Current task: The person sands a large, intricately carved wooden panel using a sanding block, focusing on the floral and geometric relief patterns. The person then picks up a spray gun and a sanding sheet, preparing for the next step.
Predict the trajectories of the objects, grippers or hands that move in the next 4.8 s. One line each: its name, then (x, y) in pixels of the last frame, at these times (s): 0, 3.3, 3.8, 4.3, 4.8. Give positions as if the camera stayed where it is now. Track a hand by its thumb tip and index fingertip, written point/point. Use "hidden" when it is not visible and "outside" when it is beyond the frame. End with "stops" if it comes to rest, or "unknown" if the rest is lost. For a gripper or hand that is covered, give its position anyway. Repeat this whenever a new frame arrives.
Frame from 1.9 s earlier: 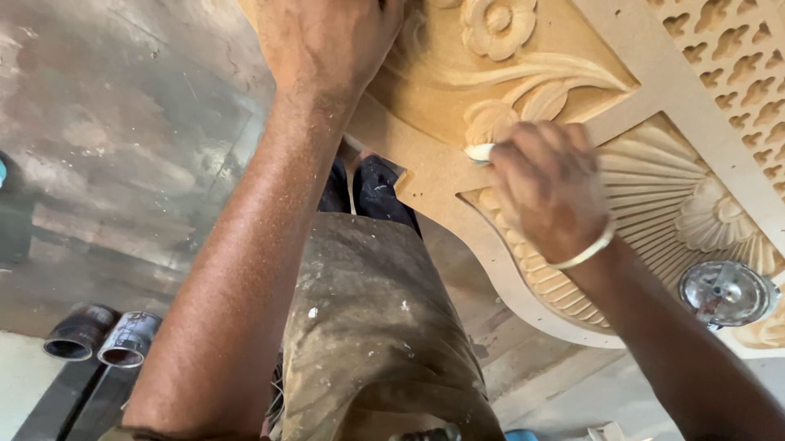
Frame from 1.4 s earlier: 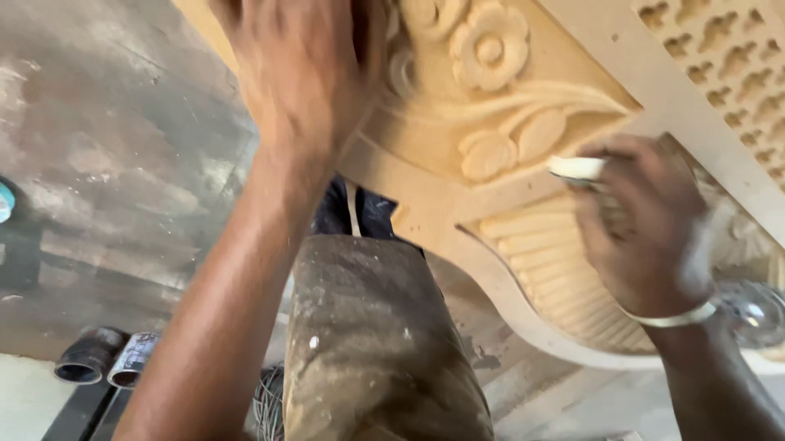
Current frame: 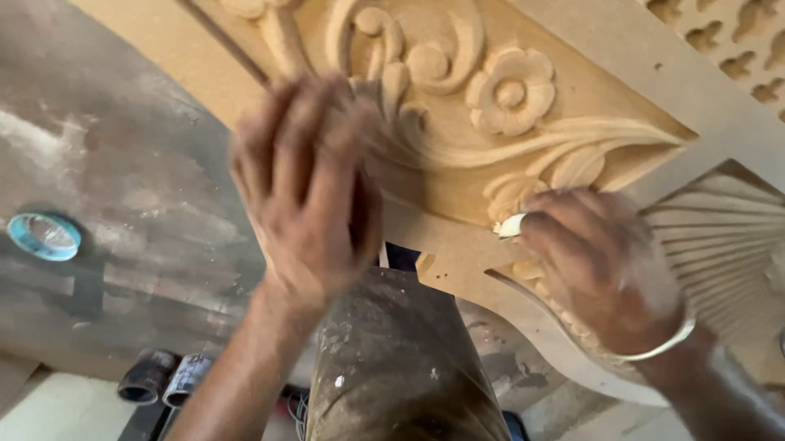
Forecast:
small folded piece of dark sandpaper: (509, 238) (527, 190) (488, 256) (458, 208) (537, 203)
right hand: (507, 234)/(518, 229) (529, 201)/(542, 191) (495, 259)/(494, 244) (473, 245)/(487, 242) (614, 231)/(617, 218)

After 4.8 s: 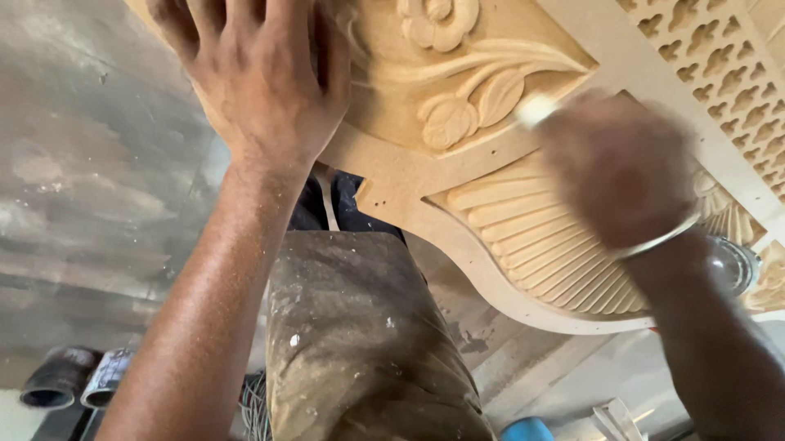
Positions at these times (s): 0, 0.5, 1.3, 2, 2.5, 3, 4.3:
small folded piece of dark sandpaper: (467, 112) (540, 108) (552, 99) (561, 91) (549, 85) (568, 81) (479, 142)
left hand: (317, 22)/outside (310, 19)/outside (315, 13)/outside (306, 26)/outside (319, 10)/outside (434, 79)/outside (418, 71)/outside
right hand: (533, 137)/(536, 126) (541, 134)/(529, 119) (526, 123)/(522, 118) (556, 101)/(560, 108) (529, 92)/(543, 101) (561, 86)/(568, 95) (502, 148)/(491, 127)

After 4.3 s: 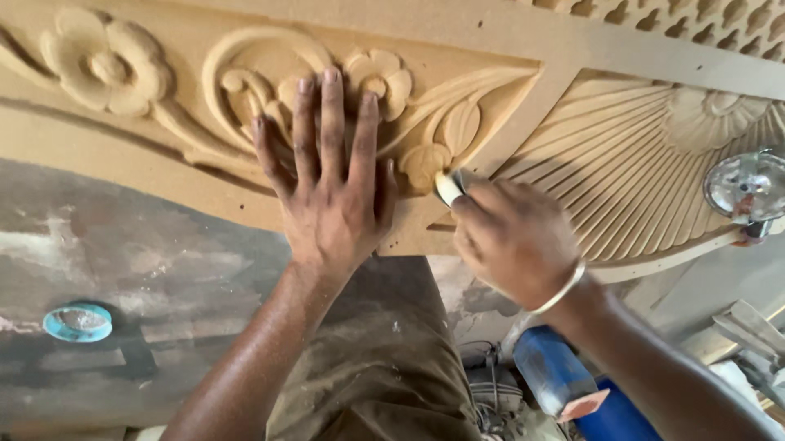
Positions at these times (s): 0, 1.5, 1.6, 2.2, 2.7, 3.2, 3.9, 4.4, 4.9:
small folded piece of dark sandpaper: (450, 187) (408, 142) (417, 145) (416, 147) (429, 158) hidden hidden hidden hidden
left hand: (379, 153)/(359, 89) (390, 186)/(397, 145) (408, 164)/(416, 136) (415, 171)/(422, 122) (424, 180)/(415, 162) (432, 147)/(434, 134) (440, 172)/(436, 150) (452, 128)/(455, 114) (476, 107)/(484, 93)
right hand: (472, 186)/(457, 172) (538, 91)/(506, 65) (533, 88)/(499, 64) (530, 98)/(498, 79) (529, 97)/(500, 76) (527, 99)/(499, 77) (538, 93)/(503, 73) (598, 90)/(583, 46) (623, 90)/(573, 77)

